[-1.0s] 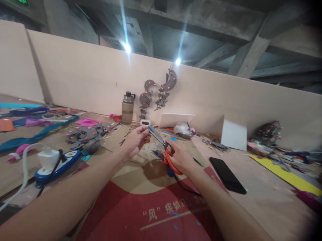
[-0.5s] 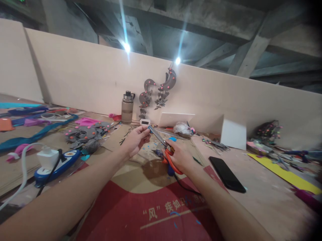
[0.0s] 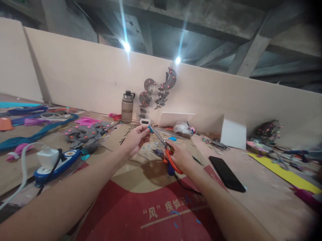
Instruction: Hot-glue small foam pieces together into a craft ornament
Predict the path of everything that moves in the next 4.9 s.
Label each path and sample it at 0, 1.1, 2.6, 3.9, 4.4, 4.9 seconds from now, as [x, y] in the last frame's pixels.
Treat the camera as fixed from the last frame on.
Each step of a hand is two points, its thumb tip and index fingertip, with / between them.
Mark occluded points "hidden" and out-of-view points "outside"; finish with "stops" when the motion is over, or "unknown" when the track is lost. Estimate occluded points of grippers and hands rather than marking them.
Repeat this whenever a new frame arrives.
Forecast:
red and yellow handled scissors: [167, 149] [171, 143] [160, 136] stops
small blue and gray foam piece: [150, 129] [150, 129] [144, 129] [144, 128] [159, 139] [159, 140]
left hand: [151, 130]/[150, 130] [149, 131]/[149, 127] [146, 133]/[144, 131] [146, 130]/[144, 128] [161, 142]/[159, 137] [160, 141]/[158, 142]
right hand: [164, 150]/[163, 144] [169, 145]/[171, 138] [156, 129]/[155, 127] unknown

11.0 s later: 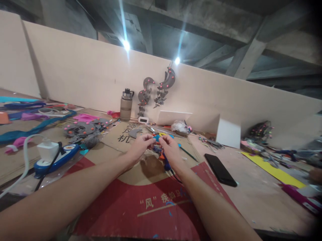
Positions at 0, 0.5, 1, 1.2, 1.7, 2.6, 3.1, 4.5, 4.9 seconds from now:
small blue and gray foam piece: [157, 137] [157, 139] [157, 137] [156, 137] [154, 135] [156, 137] [156, 137] [141, 126] [135, 121]
left hand: [157, 139]/[155, 142] [155, 136]/[158, 141] [158, 140]/[158, 142] [158, 139]/[156, 140] [154, 137]/[154, 134] [154, 141]/[156, 136] [156, 137]/[154, 140] [142, 127]/[139, 124] [135, 122]/[132, 120]
right hand: [160, 138]/[159, 141] [160, 139]/[160, 143] [159, 139]/[160, 143] [162, 137]/[161, 141] [165, 136]/[163, 138] [158, 140]/[158, 143] [159, 139]/[158, 142] [172, 132]/[171, 131] [171, 131]/[170, 131]

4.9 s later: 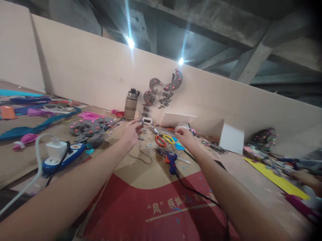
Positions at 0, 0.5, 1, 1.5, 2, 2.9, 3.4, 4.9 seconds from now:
red and yellow handled scissors: [162, 137] [158, 135] [163, 138] [171, 144] [171, 146] stops
small blue and gray foam piece: [141, 123] [147, 124] [149, 126] [155, 128] stops
left hand: [142, 124]/[139, 121] [149, 126]/[147, 124] [151, 126]/[148, 125] [156, 131]/[153, 129] [158, 133]/[155, 131] [158, 133]/[154, 131] [160, 135]/[157, 132] [157, 135]/[156, 134]
right hand: [176, 134]/[175, 133] [159, 141]/[162, 137] unknown

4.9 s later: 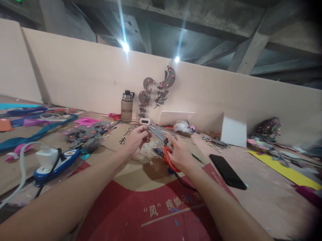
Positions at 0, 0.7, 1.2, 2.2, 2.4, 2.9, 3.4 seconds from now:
red and yellow handled scissors: [167, 145] [166, 146] [169, 144] [169, 139] [164, 135] [163, 138] [163, 138]
blue hot glue gun: [169, 164] [169, 164] [169, 164] [169, 164] [169, 164] [169, 164] [167, 158]
right hand: [165, 147]/[164, 136] [165, 148]/[164, 138] [166, 145]/[165, 136] [170, 141]/[171, 138] [168, 140]/[166, 133] [166, 136]/[166, 135] [167, 159]/[173, 162]

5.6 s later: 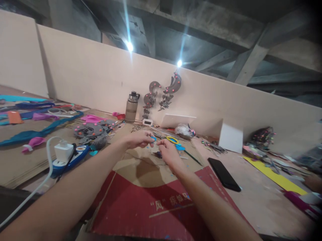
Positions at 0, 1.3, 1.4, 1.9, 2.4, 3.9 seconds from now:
small blue and gray foam piece: [154, 139] [159, 145] [159, 144] [162, 140] [164, 142] [150, 132]
length of twine: [156, 143] [161, 147] [162, 146] [165, 142] [166, 145] [159, 143]
left hand: [156, 141]/[154, 142] [160, 148]/[159, 148] [161, 146]/[159, 147] [164, 142]/[164, 142] [166, 145]/[168, 145] [152, 133]/[151, 132]
right hand: [159, 147]/[157, 147] [162, 148]/[162, 151] [164, 146]/[164, 149] [168, 143]/[167, 144] [168, 141]/[167, 142] [166, 149]/[166, 152]

